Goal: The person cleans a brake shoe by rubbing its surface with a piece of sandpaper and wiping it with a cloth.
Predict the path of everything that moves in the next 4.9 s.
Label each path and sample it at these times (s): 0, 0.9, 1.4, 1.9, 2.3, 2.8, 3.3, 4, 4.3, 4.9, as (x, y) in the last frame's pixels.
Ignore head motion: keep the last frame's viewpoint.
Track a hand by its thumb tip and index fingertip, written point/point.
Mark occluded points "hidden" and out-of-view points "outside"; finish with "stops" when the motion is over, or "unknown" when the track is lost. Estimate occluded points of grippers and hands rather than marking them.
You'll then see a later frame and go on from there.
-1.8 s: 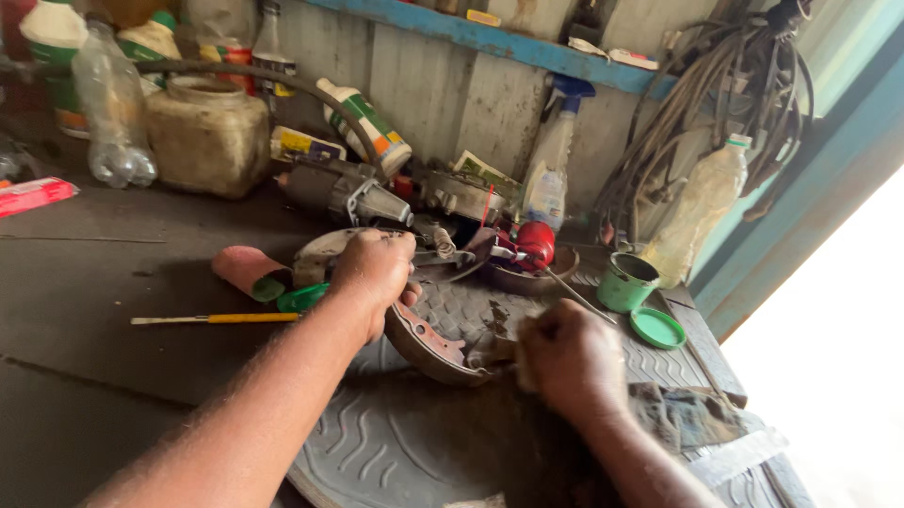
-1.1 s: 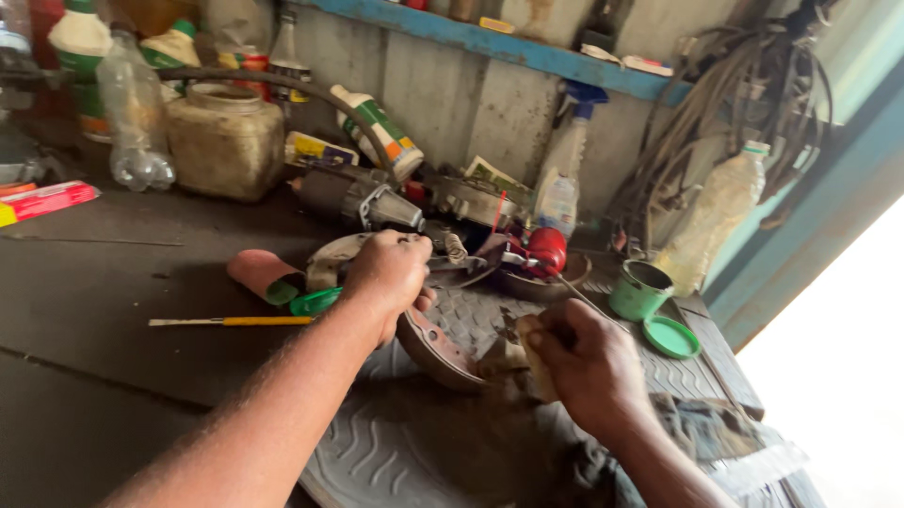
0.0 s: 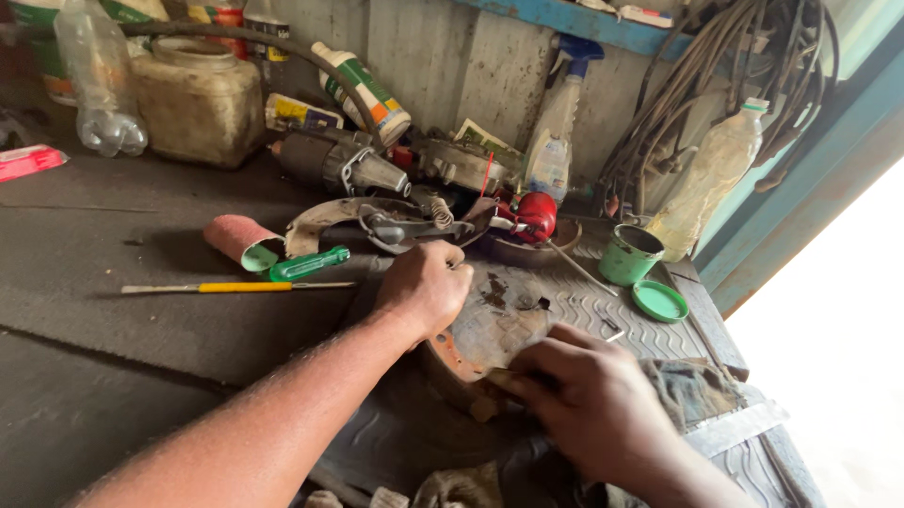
folded tan piece of sandpaper: (504, 380) (488, 377) (499, 394) (491, 370) (507, 406) (490, 367) (491, 378) (500, 375) (497, 357) (482, 372)
left hand: (465, 269)/(457, 261) (445, 264)/(457, 258) (442, 269)/(457, 259) (448, 264)/(461, 262) (443, 267)/(458, 262) (447, 263)/(458, 261) (433, 261)/(448, 256) stops
right hand: (514, 382)/(515, 369) (498, 385)/(503, 375) (506, 398)/(507, 383) (485, 364)/(504, 363) (493, 377)/(518, 397) (499, 367)/(512, 364) (496, 381)/(513, 378) (516, 369)/(527, 360) (505, 369)/(517, 360) (498, 389)/(492, 376)

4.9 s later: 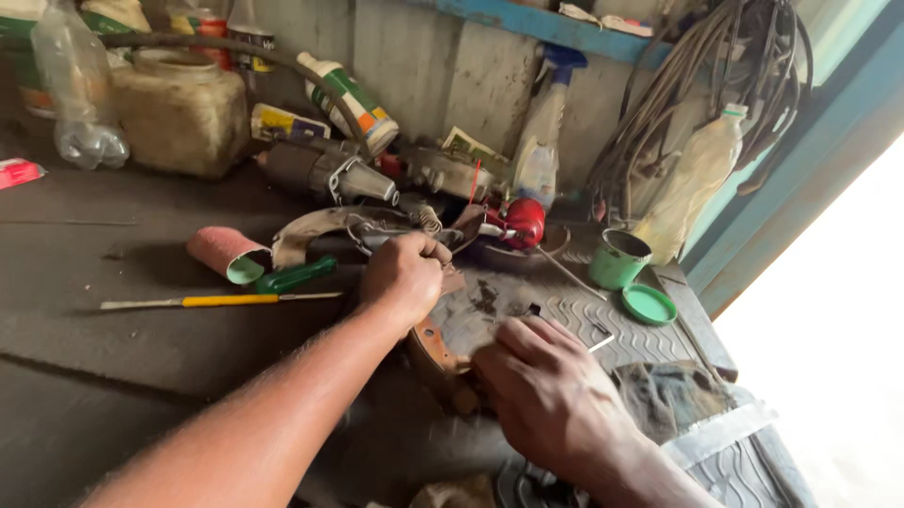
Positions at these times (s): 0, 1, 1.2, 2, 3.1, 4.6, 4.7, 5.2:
rusty curved brake shoe with lever: (435, 356) (434, 356) (436, 357) (440, 357) (436, 326) (433, 331) (428, 326) (427, 336)
folded tan piece of sandpaper: (477, 370) (489, 381) (491, 383) (527, 407) (527, 361) (509, 327) (514, 346) (495, 334)
left hand: (432, 266)/(447, 262) (431, 265)/(443, 261) (427, 268)/(443, 261) (444, 268)/(438, 254) (441, 212)/(441, 199) (412, 236)/(414, 233) (409, 232)/(410, 231) (408, 224)/(410, 226)
right hand: (494, 387)/(487, 373) (483, 387)/(484, 385) (499, 397)/(507, 390) (513, 359)/(537, 359) (529, 334)/(537, 330) (502, 298)/(508, 314) (500, 309)/(512, 319) (493, 302)/(504, 311)

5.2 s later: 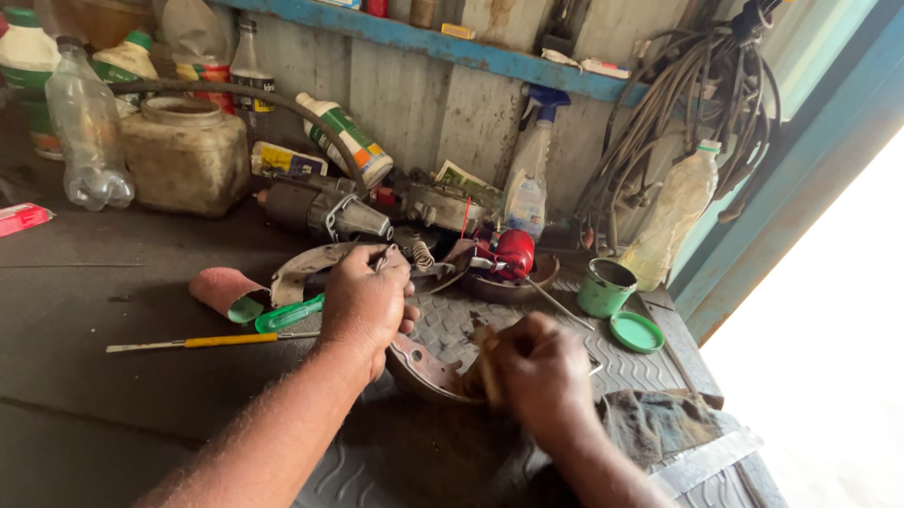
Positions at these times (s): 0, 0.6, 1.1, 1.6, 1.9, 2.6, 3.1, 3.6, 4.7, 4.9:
rusty curved brake shoe with lever: (424, 371) (424, 369) (431, 373) (433, 368) (431, 370) (429, 371) (434, 367) (429, 372) (408, 330) (394, 330)
folded tan piece of sandpaper: (490, 368) (503, 381) (542, 367) (519, 370) (527, 371) (507, 390) (519, 381) (564, 379) (614, 375) (562, 373)
left hand: (406, 262)/(407, 263) (403, 265)/(407, 268) (401, 268)/(406, 271) (395, 280)/(397, 279) (396, 282)/(400, 284) (406, 255)/(410, 262) (400, 255)/(406, 270) (396, 284)/(402, 282) (512, 389)/(501, 379) (520, 387)/(494, 387)
right hand: (488, 337)/(499, 345) (498, 349)/(511, 352) (535, 340)/(553, 351) (517, 338)/(534, 347) (522, 345)/(539, 349) (508, 339)/(528, 350) (520, 353)/(531, 352) (560, 356)/(573, 354) (610, 362)/(623, 364) (575, 374)/(582, 369)

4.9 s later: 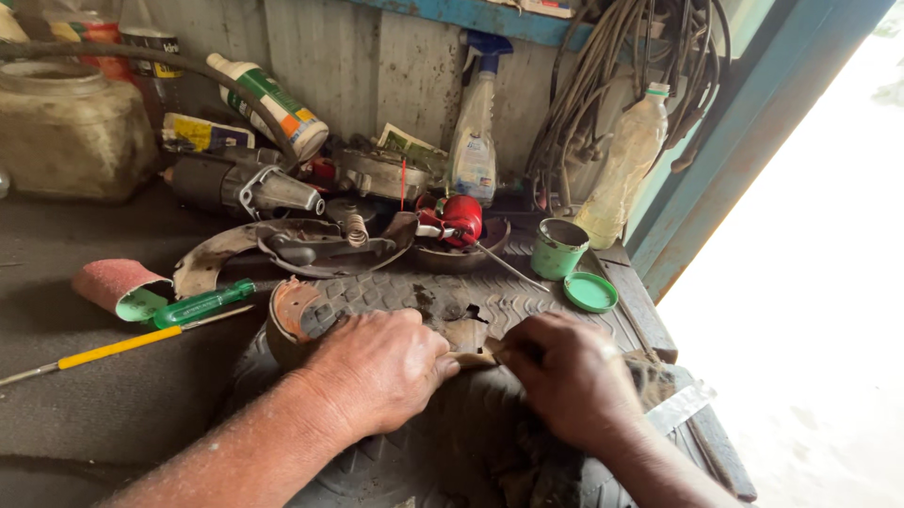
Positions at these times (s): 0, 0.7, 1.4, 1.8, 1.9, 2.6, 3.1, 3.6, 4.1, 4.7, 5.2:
rusty curved brake shoe with lever: (305, 322) (296, 326) (292, 322) (288, 325) (288, 323) (288, 320) (291, 321) (292, 323) (396, 355) (446, 340) (466, 341)
folded tan piece of sandpaper: (496, 349) (482, 345) (529, 352) (497, 354) (495, 353) (493, 342) (492, 341) (501, 355) (520, 348) (520, 360) (511, 356)
left hand: (450, 368)/(426, 370) (438, 378)/(428, 376) (443, 376)/(432, 373) (442, 371)/(429, 368) (440, 369)/(426, 368) (443, 375)/(434, 370) (446, 378)/(435, 371) (439, 370)/(432, 366) (403, 408)/(401, 340) (464, 342)/(406, 365) (464, 330)/(411, 353)
right hand: (509, 348)/(517, 342) (487, 348)/(494, 346) (519, 333)/(538, 337) (489, 342)/(513, 350) (488, 344)/(514, 352) (483, 331)/(507, 339) (495, 341)/(510, 341) (504, 359)/(518, 364) (514, 339)/(536, 345) (512, 341)/(520, 332) (509, 332)/(517, 325)

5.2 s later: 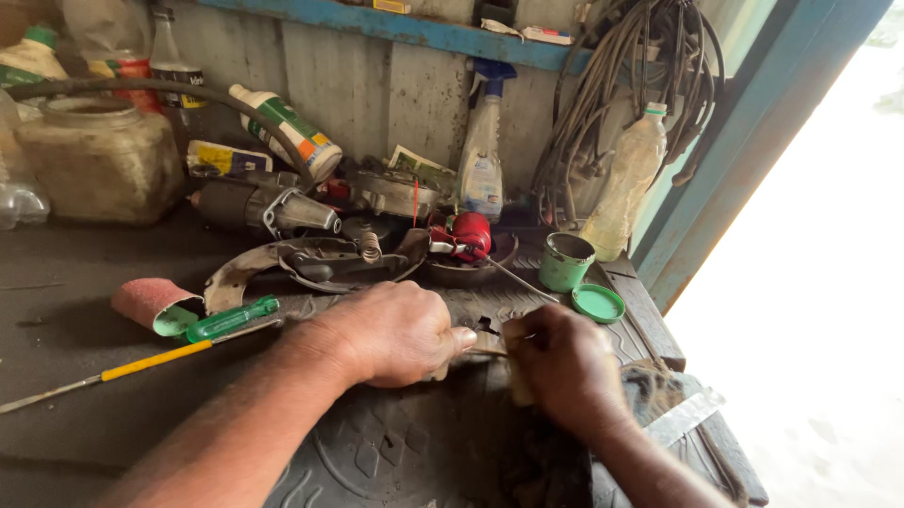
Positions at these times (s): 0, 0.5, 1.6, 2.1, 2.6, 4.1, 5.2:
rusty curved brake shoe with lever: (473, 346) (444, 339) (444, 327) (422, 352) (427, 328) (425, 315) (425, 317)
folded tan piece of sandpaper: (517, 361) (531, 360) (483, 362) (498, 354) (520, 321) (457, 318) (476, 314)
left hand: (471, 335)/(422, 358) (471, 298)/(427, 334) (474, 292)/(426, 331) (443, 386)/(432, 310) (424, 371)/(409, 336) (404, 336)/(406, 316) (406, 337)/(405, 316)
right hand: (514, 338)/(522, 331) (526, 338)/(534, 333) (492, 339)/(510, 334) (494, 325)/(513, 333) (521, 319)/(519, 305) (495, 361)/(473, 297) (500, 356)/(477, 303)

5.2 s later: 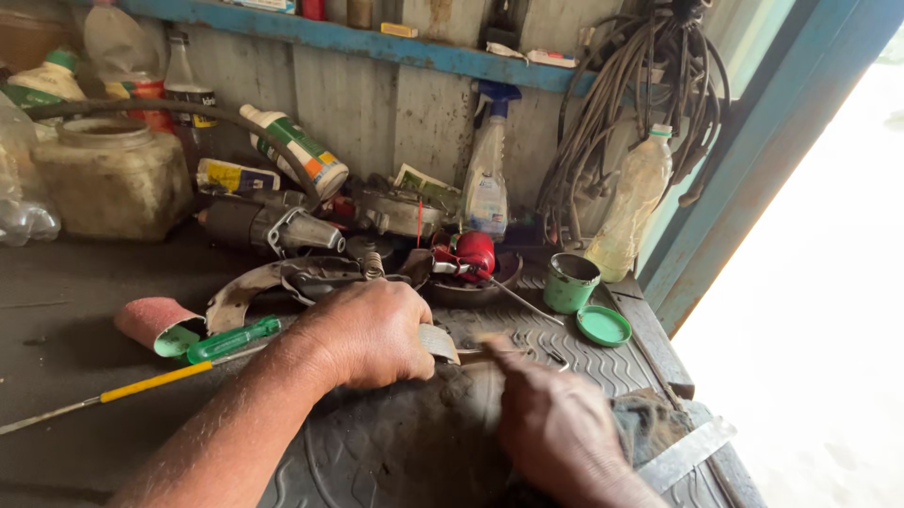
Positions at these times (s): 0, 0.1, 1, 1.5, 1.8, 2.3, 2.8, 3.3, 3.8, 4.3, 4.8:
rusty curved brake shoe with lever: (438, 343) (439, 339) (448, 358) (442, 361) (443, 361) (444, 359) (446, 360) (446, 362) (451, 359) (435, 349) (413, 332)
folded tan piece of sandpaper: (490, 340) (468, 338) (515, 343) (473, 351) (522, 340) (530, 339) (535, 343) (530, 346) (537, 341) (541, 352) hidden
left hand: (419, 364)/(417, 342) (420, 367)/(419, 342) (425, 383)/(423, 365) (412, 384)/(422, 366) (419, 385)/(420, 366) (416, 384)/(423, 365) (421, 377)/(421, 360) (424, 383)/(432, 360) (440, 385)/(439, 358) (426, 382)/(421, 347) (408, 366)/(413, 336)
right hand: (514, 385)/(491, 329) (498, 403)/(473, 346) (542, 384)/(522, 350) (515, 408)/(486, 349) (561, 388)/(526, 327) (546, 375)/(533, 337) (544, 393)/(535, 341) (546, 396)/(538, 340) (543, 382)/(546, 344) (544, 377)/(546, 375) (540, 368)/(547, 378)

